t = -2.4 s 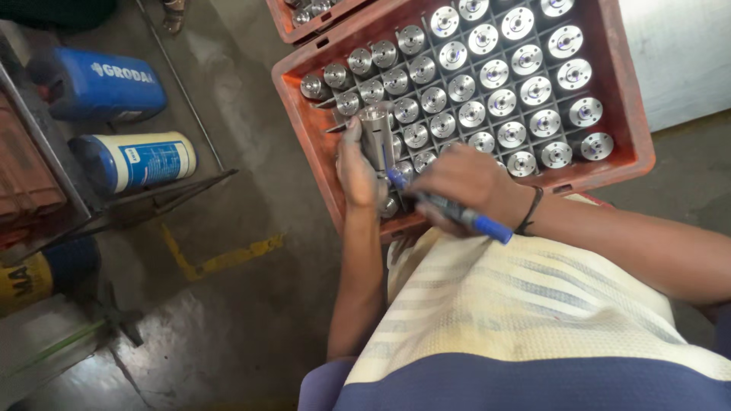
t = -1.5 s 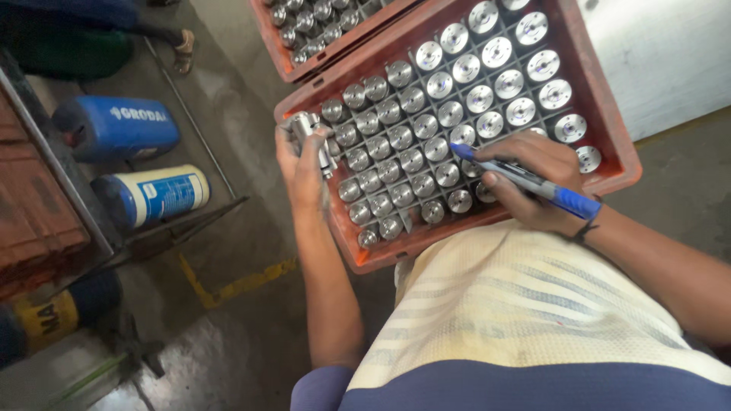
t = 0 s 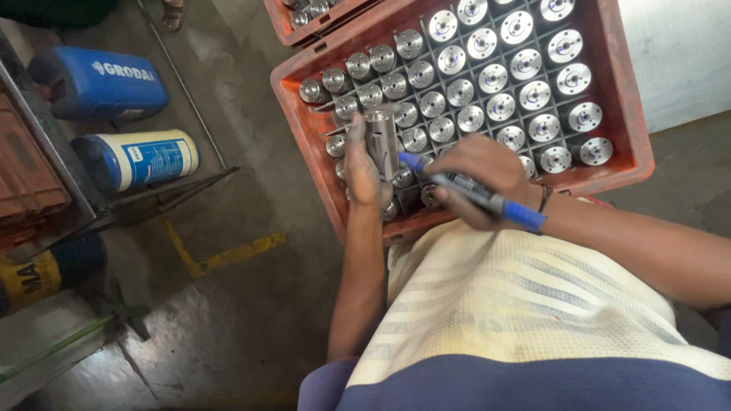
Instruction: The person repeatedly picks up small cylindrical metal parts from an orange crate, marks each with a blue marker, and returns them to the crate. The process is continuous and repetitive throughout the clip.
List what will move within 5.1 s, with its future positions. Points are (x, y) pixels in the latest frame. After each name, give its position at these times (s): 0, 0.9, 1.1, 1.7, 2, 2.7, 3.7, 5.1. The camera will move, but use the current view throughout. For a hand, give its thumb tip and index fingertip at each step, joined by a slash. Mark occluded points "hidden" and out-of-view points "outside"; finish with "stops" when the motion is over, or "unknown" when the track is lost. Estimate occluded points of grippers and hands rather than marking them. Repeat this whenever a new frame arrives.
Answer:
blue marker: (473, 192) (576, 184) (582, 177) (576, 185) (581, 177) (530, 201) (479, 184) (465, 193)
cylindrical metal part: (382, 143) outside outside outside stops
cylindrical metal part: (310, 89) (310, 89) (310, 89) (310, 89) (284, 110) (371, 147) (365, 147) (378, 139)
left hand: (358, 122)/(388, 111) outside outside (311, 108)/(295, 100) (274, 122)/(273, 89) (346, 123)/(380, 109) (376, 154)/(358, 131) (339, 108)/(382, 99)
right hand: (430, 195)/(423, 181) (538, 168)/(539, 151) (544, 159)/(548, 142) (538, 164)/(542, 149) (546, 157)/(550, 141) (490, 190)/(489, 174) (444, 179)/(437, 159) (429, 190)/(423, 173)

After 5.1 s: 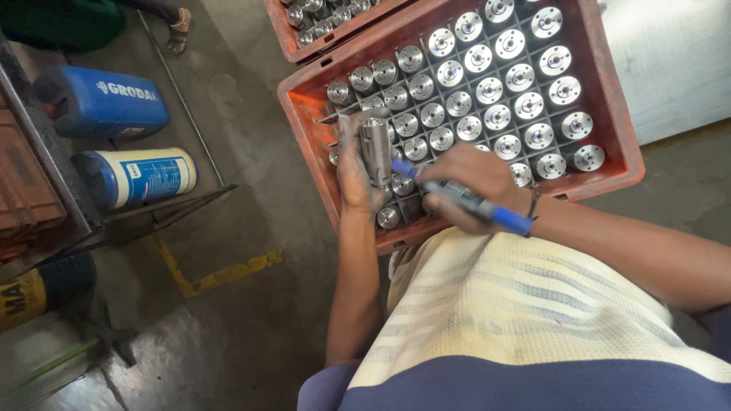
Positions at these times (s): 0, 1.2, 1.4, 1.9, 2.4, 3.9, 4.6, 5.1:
blue marker: (463, 198) (558, 174) (558, 174) (506, 191) (456, 205) (520, 187) (476, 245) (499, 225)
cylindrical metal part: (377, 148) outside outside outside hidden hidden hidden hidden
cylindrical metal part: (338, 92) (338, 92) (338, 92) (328, 121) (383, 151) (363, 151) stops
cylindrical metal part: (367, 227) (367, 227) (367, 227) (367, 227) hidden (366, 227) (388, 188) (393, 206)
left hand: (339, 120)/(380, 112) outside (313, 61)/(299, 60) (303, 113)/(319, 95) (376, 128)/(383, 117) (371, 232)/(360, 216) (357, 166)/(381, 153) (407, 205)/(387, 185)
right hand: (428, 195)/(422, 179) (523, 159)/(526, 142) (526, 159)/(527, 142) (474, 185)/(473, 168) (430, 205)/(421, 188) (482, 179)/(482, 161) (443, 238)/(434, 223) (467, 223)/(458, 204)

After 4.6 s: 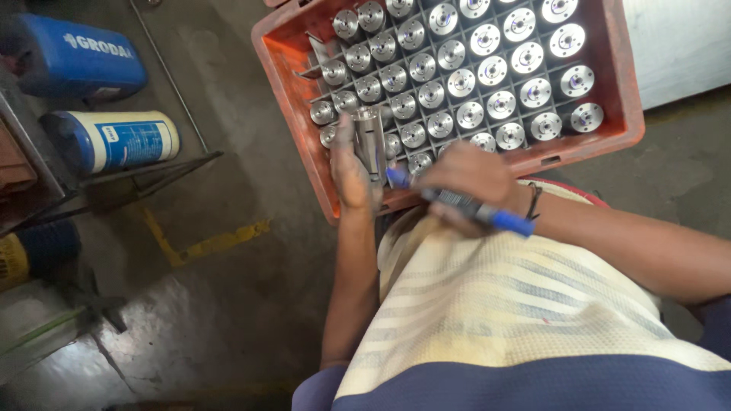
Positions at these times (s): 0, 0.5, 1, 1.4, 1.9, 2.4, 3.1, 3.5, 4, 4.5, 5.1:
blue marker: (461, 203) (487, 182) (521, 174) (493, 195) (495, 202) (532, 185) (497, 198) (504, 203) (520, 186) (494, 192) (493, 203)
cylindrical metal part: (370, 143) (376, 163) hidden hidden hidden hidden hidden hidden hidden hidden hidden
cylindrical metal part: hidden hidden hidden (404, 136) (406, 146) (395, 161) hidden hidden hidden hidden hidden
cylindrical metal part: hidden hidden hidden hidden hidden hidden hidden hidden hidden (403, 120) (409, 139)
left hand: (339, 121)/(366, 107) (392, 165)/(371, 142) (431, 176)/(405, 155) (385, 114)/(408, 107) (390, 122)/(410, 118) (416, 158)/(398, 164) (386, 115)/(411, 111) (408, 127)/(409, 108) (411, 124)/(391, 109) (382, 97)/(403, 92) (403, 114)/(408, 98)
right hand: (428, 196)/(418, 180) (453, 179)/(445, 160) (494, 165)/(485, 144) (465, 193)/(458, 173) (465, 204)/(457, 186) (504, 175)/(497, 153) (465, 201)/(460, 182) (467, 204)/(461, 183) (491, 178)/(485, 158) (467, 190)/(462, 170) (471, 196)/(464, 175)

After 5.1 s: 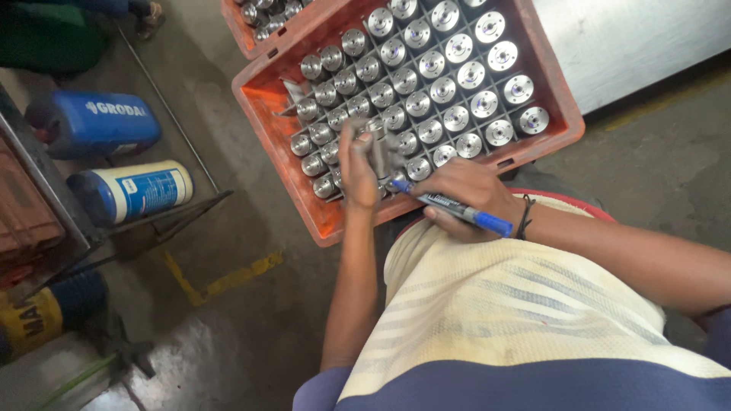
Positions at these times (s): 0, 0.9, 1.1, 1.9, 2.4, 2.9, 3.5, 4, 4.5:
blue marker: (451, 207) (475, 192) (478, 204) (511, 190) (501, 200) (493, 220) (535, 193) (509, 204) (525, 183)
cylindrical metal part: hidden hidden hidden hidden hidden hidden (424, 109) (431, 136) (404, 115)
left hand: (368, 134)/(372, 120) (378, 112)/(407, 114) (382, 115)/(413, 113) (429, 120)/(399, 105) (412, 115)/(438, 113) (415, 113)/(423, 114) (431, 121)/(411, 96) (414, 106)/(438, 107) (384, 84)/(408, 84)
right hand: (431, 202)/(422, 184) (450, 194)/(444, 175) (451, 200)/(445, 182) (487, 181)/(481, 164) (472, 203)/(468, 185) (472, 210)/(468, 191) (505, 182)/(505, 161) (480, 198)/(478, 177) (500, 174)/(497, 155)

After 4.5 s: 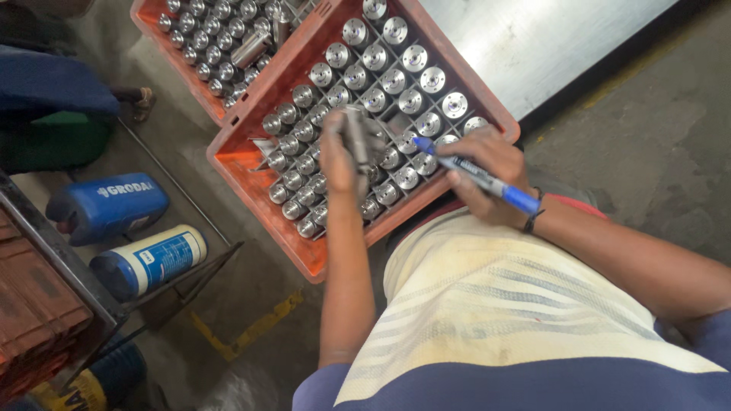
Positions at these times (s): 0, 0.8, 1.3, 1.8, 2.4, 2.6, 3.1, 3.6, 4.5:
blue marker: (476, 176) (476, 149) (461, 164) (401, 206) (418, 168) (416, 166) (424, 147) (415, 151) (397, 171)
cylindrical metal part: (358, 137) (213, 12) hidden hidden hidden hidden hidden hidden hidden
cylindrical metal part: hidden hidden (289, 136) (333, 149) (283, 133) (195, 79) outside hidden hidden
cylindrical metal part: (288, 113) (288, 113) (288, 113) (288, 113) (288, 113) (288, 113) (288, 113) (276, 109) (317, 149)
left hand: (333, 112)/(357, 108) (183, 90)/(199, 84) (301, 137)/(278, 131) (297, 131)/(334, 116) (248, 116)/(269, 107) (171, 92)/(180, 78) (168, 76)/(174, 67) (298, 116)/(271, 110) (297, 130)/(321, 118)
right hand: (450, 173)/(444, 155) (450, 143)/(446, 125) (436, 163)/(426, 146) (381, 203)/(367, 189) (389, 169)/(379, 151) (388, 171)/(380, 152) (398, 154)/(389, 134) (389, 157)/(379, 139) (372, 187)/(357, 174)

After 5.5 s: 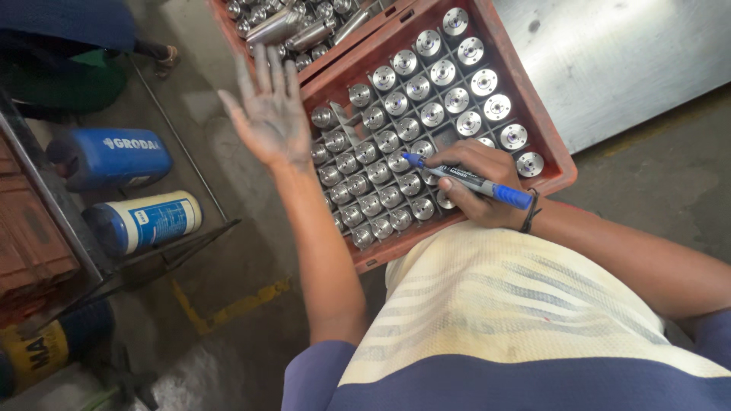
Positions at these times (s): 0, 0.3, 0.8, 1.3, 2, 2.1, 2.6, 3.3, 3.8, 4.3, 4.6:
blue marker: (467, 180) (471, 178) (466, 179) (448, 189) (451, 184) (451, 183) (425, 213) (430, 198) (442, 179) stops
cylindrical metal part: (322, 116) (322, 116) (298, 133) (373, 157) (342, 135) (342, 135) hidden hidden hidden hidden hidden
cylindrical metal part: hidden hidden hidden hidden hidden hidden (335, 145) (353, 161) (259, 94) hidden hidden
left hand: (219, 98)/(243, 56) (304, 120)/(297, 117) (257, 132)/(257, 112) (354, 129)/(371, 122) (341, 148)/(325, 126) (343, 148)/(323, 132) (311, 126)/(333, 119) (339, 141)/(344, 135) (248, 104)/(232, 75) (339, 168)/(325, 163) (342, 164)/(320, 159)
right hand: (441, 180)/(435, 163) (445, 176)/(439, 160) (437, 183)/(429, 165) (420, 199)/(410, 182) (426, 184)/(418, 167) (426, 185)/(418, 168) (409, 209)/(395, 192) (410, 199)/(398, 183) (418, 180)/(410, 162) stops

